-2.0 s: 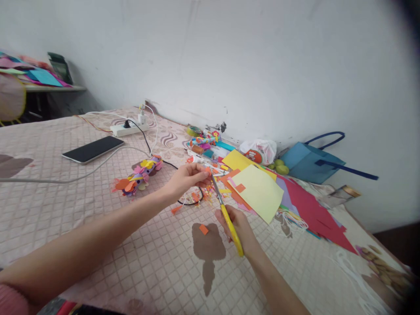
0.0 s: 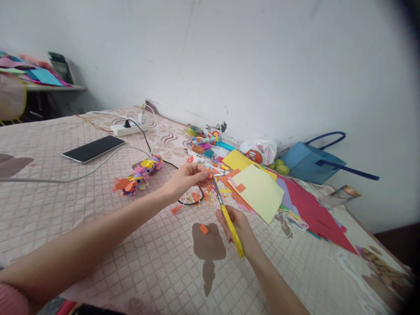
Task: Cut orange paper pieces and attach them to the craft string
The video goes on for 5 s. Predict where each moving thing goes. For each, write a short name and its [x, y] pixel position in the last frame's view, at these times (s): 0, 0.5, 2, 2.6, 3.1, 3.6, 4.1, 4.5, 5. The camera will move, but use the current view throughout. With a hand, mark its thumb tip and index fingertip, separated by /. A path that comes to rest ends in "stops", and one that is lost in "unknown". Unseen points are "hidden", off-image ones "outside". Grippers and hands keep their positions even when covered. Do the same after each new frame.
yellow and red handled scissors: [227, 216] [227, 216] [227, 216] [227, 216] [227, 216] [227, 215] [227, 215] [230, 212] [238, 202]
small orange paper piece: [210, 174] [210, 174] [207, 172] [207, 172] [206, 172] [206, 172] [207, 172] [207, 176] [219, 206]
left hand: [212, 173]/[208, 176] [211, 172]/[208, 176] [209, 169]/[204, 172] [209, 171]/[205, 173] [208, 169]/[205, 172] [209, 169]/[204, 172] [209, 170]/[204, 172] [211, 175]/[207, 178] [223, 205]/[217, 205]
right hand: [215, 211]/[223, 222] [214, 211]/[222, 223] [214, 213]/[223, 223] [213, 213]/[223, 223] [213, 214]/[223, 223] [213, 212]/[222, 224] [215, 211]/[221, 224] [220, 205]/[220, 221] [221, 206]/[223, 204]

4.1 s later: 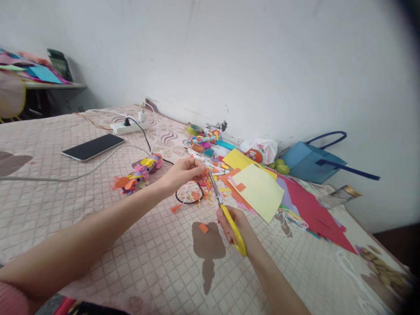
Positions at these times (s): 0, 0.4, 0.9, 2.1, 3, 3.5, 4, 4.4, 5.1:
yellow and red handled scissors: [227, 214] [230, 211] [238, 201] [238, 199] [239, 199] [240, 200] [235, 198] [237, 201] [234, 203]
small orange paper piece: [207, 171] [208, 174] [221, 205] [223, 209] [224, 207] [222, 206] [220, 205] [203, 176] [178, 176]
left hand: [210, 169]/[204, 171] [212, 173]/[207, 177] [224, 204]/[217, 204] [223, 215]/[217, 209] [226, 211]/[219, 210] [224, 207]/[220, 204] [224, 206]/[218, 202] [203, 179]/[201, 176] [177, 170]/[179, 171]
right hand: [215, 210]/[221, 223] [220, 204]/[220, 219] [221, 205]/[223, 203] [221, 204]/[226, 204] [223, 203]/[226, 202] [224, 203]/[227, 203] [220, 207]/[224, 202] [223, 203]/[225, 203] [219, 207]/[224, 205]

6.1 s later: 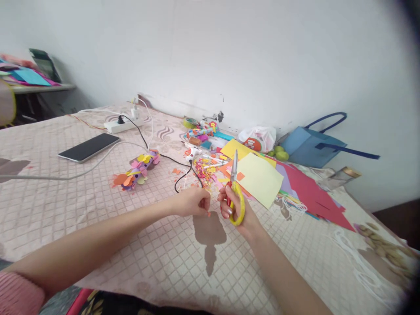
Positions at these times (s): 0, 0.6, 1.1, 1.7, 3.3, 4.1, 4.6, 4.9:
yellow and red handled scissors: [236, 188] [232, 191] [233, 190] [221, 203] hidden [222, 203] stops
small orange paper piece: [207, 213] [213, 189] [215, 195] [203, 163] stops
left hand: [209, 216]/[206, 212] [216, 190]/[211, 189] [219, 194]/[212, 197] [207, 164]/[202, 168] [209, 166]/[204, 170] [207, 164]/[203, 168] stops
right hand: [226, 187]/[221, 192] [220, 193]/[218, 194] [220, 192]/[219, 195] [213, 199]/[212, 210] unknown

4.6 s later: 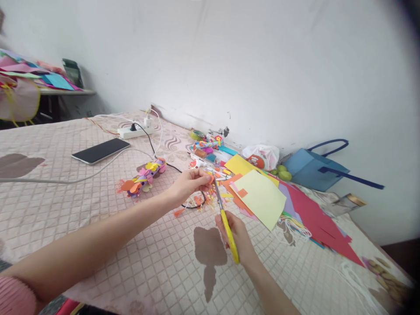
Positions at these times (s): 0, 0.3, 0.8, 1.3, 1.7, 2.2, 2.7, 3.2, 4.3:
yellow and red handled scissors: [225, 220] [225, 220] [226, 219] [227, 219] [226, 220] [226, 219] [229, 217] [232, 215] [237, 212]
small orange paper piece: [211, 178] [210, 178] [210, 178] [209, 178] [209, 178] [209, 178] [208, 179] [214, 189] [218, 201]
left hand: [214, 178]/[209, 181] [214, 178]/[210, 181] [214, 178]/[209, 181] [213, 179]/[209, 182] [212, 179]/[208, 181] [211, 179]/[208, 180] [211, 179]/[207, 180] [217, 190]/[212, 191] [223, 201]/[215, 202]

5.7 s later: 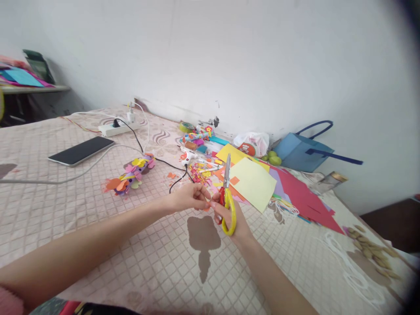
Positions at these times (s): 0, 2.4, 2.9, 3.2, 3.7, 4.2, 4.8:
yellow and red handled scissors: [227, 196] hidden [217, 209] stops
small orange paper piece: [208, 205] [197, 173] [197, 173] [196, 172] [196, 171] [195, 170] [200, 175]
left hand: [213, 208]/[211, 201] [202, 172]/[198, 176] [202, 172]/[197, 175] [200, 171]/[197, 174] [200, 170]/[196, 173] [200, 170]/[195, 172] [203, 175]/[199, 177]

